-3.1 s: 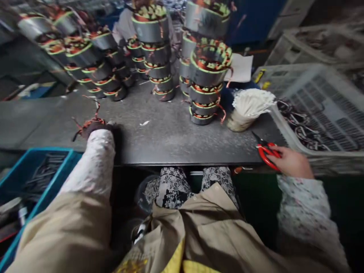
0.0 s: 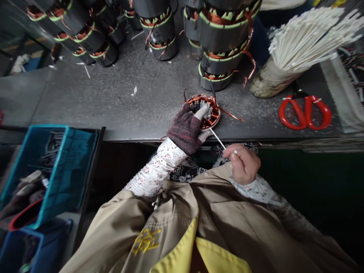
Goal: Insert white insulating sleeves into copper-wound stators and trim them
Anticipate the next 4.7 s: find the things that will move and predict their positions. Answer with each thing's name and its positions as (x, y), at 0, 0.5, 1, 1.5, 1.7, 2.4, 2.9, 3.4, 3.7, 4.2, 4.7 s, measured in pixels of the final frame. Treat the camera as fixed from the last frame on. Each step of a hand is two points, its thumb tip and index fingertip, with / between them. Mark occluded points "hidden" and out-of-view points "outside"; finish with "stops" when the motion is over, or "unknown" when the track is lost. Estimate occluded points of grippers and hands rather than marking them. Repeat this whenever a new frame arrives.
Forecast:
copper-wound stator with white lacing: (202, 112) (202, 112) (201, 113) (201, 113) (200, 114) (206, 115) (209, 117) (203, 114) stops
white insulating sleeve: (218, 140) (211, 127) (211, 125) (224, 125) (211, 131) (218, 114) (233, 97) (224, 83) (219, 80) stops
white insulating sleeve: hidden hidden hidden hidden hidden hidden hidden (262, 99) (232, 127) (219, 124) (222, 129)
left hand: (211, 131)/(209, 110) (209, 126)/(199, 99) (211, 125)/(213, 118) (213, 127)/(213, 116) (213, 128)/(205, 98) unknown
right hand: (230, 154)/(223, 159) (215, 129)/(214, 134) (214, 125)/(214, 133) (225, 126)/(226, 139) (230, 132)/(230, 147) (204, 134)/(207, 129) (248, 109)/(251, 112) (272, 106)/(269, 108) (240, 158)/(238, 162) (223, 124)/(224, 126) (228, 124)/(231, 128)

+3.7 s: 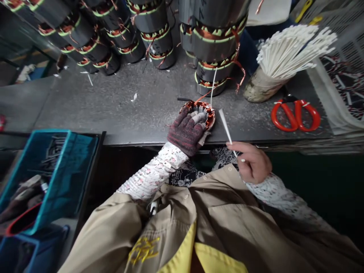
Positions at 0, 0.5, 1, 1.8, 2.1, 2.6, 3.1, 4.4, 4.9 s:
white insulating sleeve: (213, 87) (212, 86) (212, 87) (213, 89) (213, 88) (218, 87) (223, 86) (193, 84) (194, 84)
white insulating sleeve: (227, 130) (214, 128) (218, 132) (211, 128) (214, 130) (223, 127) (247, 108) (217, 82) (219, 78)
white insulating sleeve: hidden hidden hidden hidden hidden hidden hidden (310, 66) (231, 121)
left hand: (208, 134)/(206, 127) (207, 126)/(204, 105) (211, 131)/(202, 105) (209, 127)/(213, 121) (209, 128)/(211, 121) (212, 131)/(207, 129) (193, 135)/(201, 128) (210, 133)/(206, 130) (209, 134)/(204, 113)
right hand: (236, 160)/(234, 164) (218, 128)/(219, 130) (222, 127)/(226, 131) (210, 126)/(215, 131) (216, 127)/(221, 140) (237, 114)/(248, 131) (232, 127)/(228, 124) (309, 61)/(305, 68) (237, 149)/(234, 153)

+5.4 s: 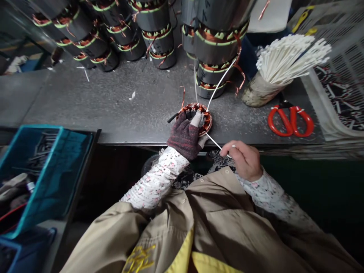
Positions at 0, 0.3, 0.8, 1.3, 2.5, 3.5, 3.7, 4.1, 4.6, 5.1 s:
red-handled scissors: (289, 118) (289, 118) (289, 118) (289, 118) (289, 118) (288, 115) (284, 121) (277, 137) (228, 123) (236, 136)
white insulating sleeve: (196, 86) (196, 86) (198, 85) (201, 92) (204, 91) (202, 85) (202, 88) (208, 89) (206, 76) (183, 108)
white insulating sleeve: (220, 83) (221, 81) (222, 84) (222, 90) (225, 87) (225, 82) (226, 86) (232, 92) (230, 92) (219, 107)
white insulating sleeve: (214, 142) (206, 133) (207, 134) (206, 135) (202, 135) (217, 109) (217, 113) (217, 116) (210, 119) (215, 117)
left hand: (206, 135)/(203, 113) (205, 135)/(199, 112) (203, 132)/(207, 127) (208, 136)/(209, 129) (207, 135)/(203, 132) (207, 139)/(200, 126) (206, 140)/(200, 127) (204, 144)/(200, 130) stops
right hand: (229, 148)/(222, 155) (213, 131)/(208, 139) (211, 134)/(209, 138) (207, 133)/(210, 139) (213, 131)/(216, 150) (279, 124)/(282, 119) (284, 124)/(290, 112) (268, 137)/(274, 121) (224, 122)/(226, 112) (233, 139)/(230, 123)

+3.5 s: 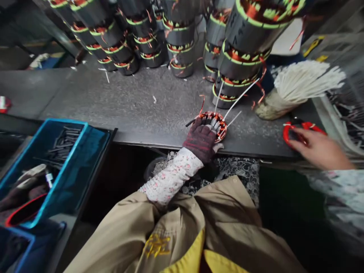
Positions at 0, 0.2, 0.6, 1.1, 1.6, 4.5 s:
red-handled scissors: (300, 132) (296, 137) (291, 152) (244, 134) (253, 147) (268, 135)
copper-wound stator with white lacing: (210, 127) (210, 130) (212, 130) (210, 132) (213, 130) (131, 112)
copper-wound stator with green lacing: (263, 21) (263, 21) (263, 21) (263, 21) hidden (230, 28)
white insulating sleeve: (218, 97) (219, 101) (224, 102) (225, 91) (198, 114) (198, 114)
white insulating sleeve: (241, 96) (241, 100) (247, 106) (245, 106) (238, 119) (238, 119)
white insulating sleeve: (233, 121) (233, 124) (232, 126) (226, 129) (230, 127) hidden
left hand: (221, 148)/(215, 135) (220, 149)/(215, 136) (218, 152)/(214, 138) (218, 152)/(214, 138) (219, 153)/(215, 139) (218, 56)/(222, 39)
right hand: (290, 139)/(292, 135) (295, 140)/(300, 129) (280, 151)/(285, 136) (238, 133)/(240, 124) (247, 150)/(244, 134) (268, 138)/(268, 137)

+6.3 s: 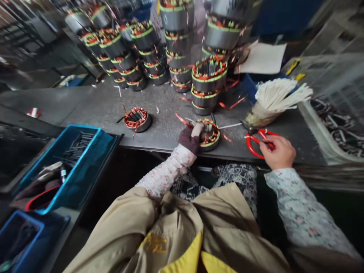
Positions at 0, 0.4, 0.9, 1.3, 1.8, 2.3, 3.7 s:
white insulating sleeve: hidden hidden hidden hidden hidden (288, 115) (226, 147)
left hand: (201, 124)/(205, 130) (209, 125)/(210, 129) unknown
right hand: (260, 142)/(261, 143) (240, 146)/(244, 135) (209, 147)/(208, 136) (228, 133)/(229, 135) (253, 138)/(257, 137) (289, 116)/(288, 115) (225, 146)/(227, 152)

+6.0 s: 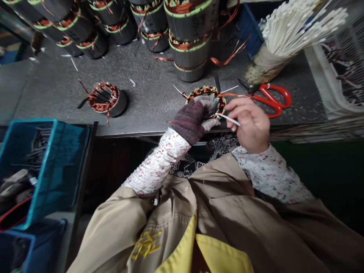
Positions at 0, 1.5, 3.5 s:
right hand: (236, 113)/(224, 118) (230, 155)/(233, 149) (215, 175)/(216, 179)

